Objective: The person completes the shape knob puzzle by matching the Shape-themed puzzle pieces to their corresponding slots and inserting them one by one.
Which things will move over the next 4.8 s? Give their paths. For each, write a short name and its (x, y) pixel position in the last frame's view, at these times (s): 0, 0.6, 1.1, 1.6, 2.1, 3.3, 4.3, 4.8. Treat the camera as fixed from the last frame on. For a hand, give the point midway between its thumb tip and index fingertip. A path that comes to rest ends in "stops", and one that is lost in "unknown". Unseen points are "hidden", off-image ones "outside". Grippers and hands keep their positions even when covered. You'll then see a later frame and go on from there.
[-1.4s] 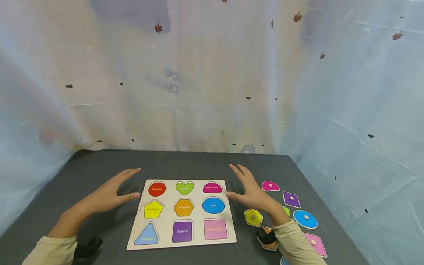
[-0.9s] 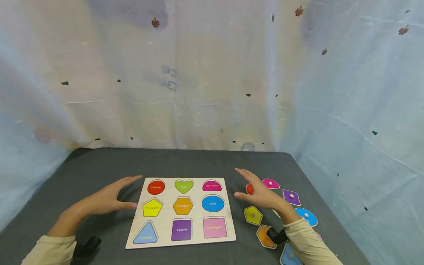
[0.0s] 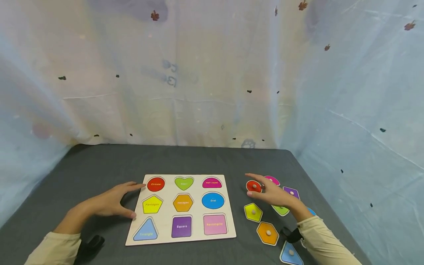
red circle puzzle piece: (254, 187) (254, 187) (254, 187) (254, 187) (254, 187) (254, 186) (231, 176) (216, 175)
right hand: (245, 186) (253, 188) (261, 186) (263, 184) (255, 186) (252, 186) (229, 177) (214, 176)

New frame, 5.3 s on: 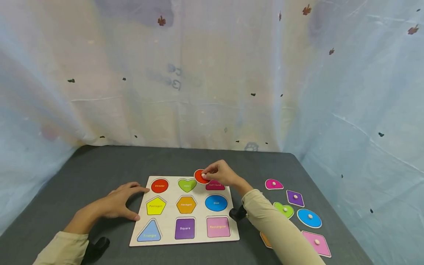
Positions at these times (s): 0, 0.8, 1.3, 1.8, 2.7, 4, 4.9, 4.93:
red circle puzzle piece: (202, 177) (183, 179) (168, 181) (159, 184) stops
right hand: (200, 177) (179, 179) (166, 181) (155, 184) (155, 186) (171, 178) (191, 174) (192, 174)

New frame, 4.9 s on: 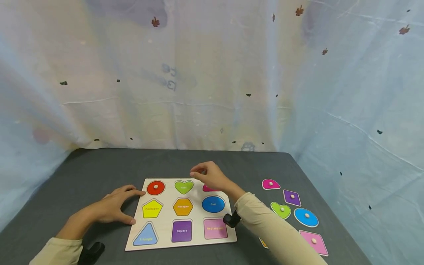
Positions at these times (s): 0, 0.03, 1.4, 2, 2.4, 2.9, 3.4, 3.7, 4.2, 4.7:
green heart puzzle piece: (281, 211) (281, 211) (281, 211) (281, 211) (281, 211) (281, 211) (281, 211) (281, 211) (280, 209) (273, 200)
right hand: (188, 175) (189, 175) (236, 179) (257, 186) (269, 196) (279, 206) (281, 211) (281, 211) (279, 209) (272, 200)

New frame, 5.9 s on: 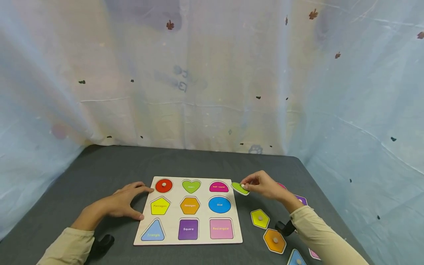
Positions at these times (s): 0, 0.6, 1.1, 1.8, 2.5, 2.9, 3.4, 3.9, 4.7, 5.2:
green heart puzzle piece: (241, 188) (227, 185) (213, 182) (200, 181) (191, 185) stops
right hand: (240, 188) (226, 184) (212, 182) (198, 180) (188, 184) (188, 185) (188, 186) (188, 186) (192, 184) (199, 180)

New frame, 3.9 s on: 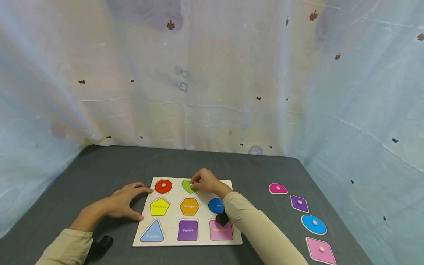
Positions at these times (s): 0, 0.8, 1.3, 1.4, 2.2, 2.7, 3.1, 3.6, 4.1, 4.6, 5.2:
right hand: (188, 187) (191, 184) (198, 181) (200, 180) (215, 183) (231, 181) (246, 181) (261, 182) (270, 181) (277, 186) (275, 189)

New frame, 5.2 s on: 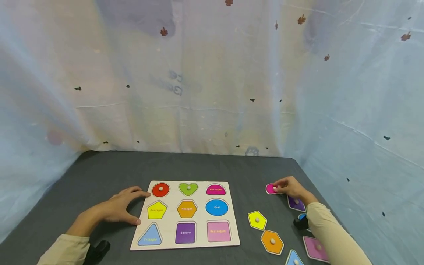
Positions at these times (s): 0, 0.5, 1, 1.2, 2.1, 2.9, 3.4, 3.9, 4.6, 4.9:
magenta half-round puzzle piece: (274, 188) (272, 186) (267, 183) (264, 182) (248, 180) (232, 180) (222, 181) (214, 185) stops
right hand: (272, 189) (271, 187) (265, 184) (263, 183) (247, 181) (232, 182) (221, 183) (214, 186) stops

